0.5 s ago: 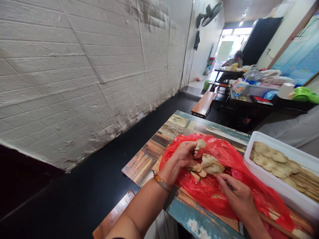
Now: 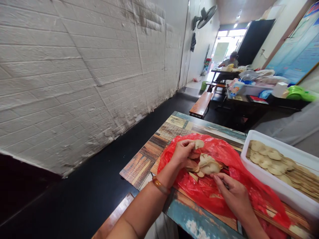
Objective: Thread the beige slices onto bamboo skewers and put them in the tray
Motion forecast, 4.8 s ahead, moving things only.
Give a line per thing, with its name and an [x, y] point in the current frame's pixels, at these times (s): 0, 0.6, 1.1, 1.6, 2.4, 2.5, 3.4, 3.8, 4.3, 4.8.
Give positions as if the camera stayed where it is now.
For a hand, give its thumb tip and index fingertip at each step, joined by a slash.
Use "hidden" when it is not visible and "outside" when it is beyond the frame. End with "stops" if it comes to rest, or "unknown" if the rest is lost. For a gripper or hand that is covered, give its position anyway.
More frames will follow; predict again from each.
beige slice: [198, 144] [200, 144] [202, 144] [198, 144] [204, 145] stops
bamboo skewer with beige slices: [211, 170] [211, 169] [210, 168] [207, 166] [211, 166] [212, 165] [212, 164] [211, 163] [215, 163] [214, 162]
right hand: [215, 177]/[212, 179] [215, 176]/[211, 180] [215, 176]/[211, 180] [214, 177]/[210, 180] [217, 174]/[213, 178] [218, 172]/[213, 177] [216, 171]/[212, 178] [216, 173]/[212, 174] [221, 170]/[214, 173] [219, 170]/[212, 172]

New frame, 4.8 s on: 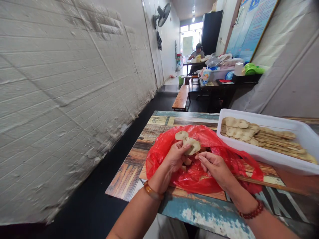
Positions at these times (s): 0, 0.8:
beige slice: [181, 135] [174, 132]
bamboo skewer with beige slices: [193, 150] [187, 146]
left hand: [190, 144]/[193, 144] [185, 141]/[186, 139]

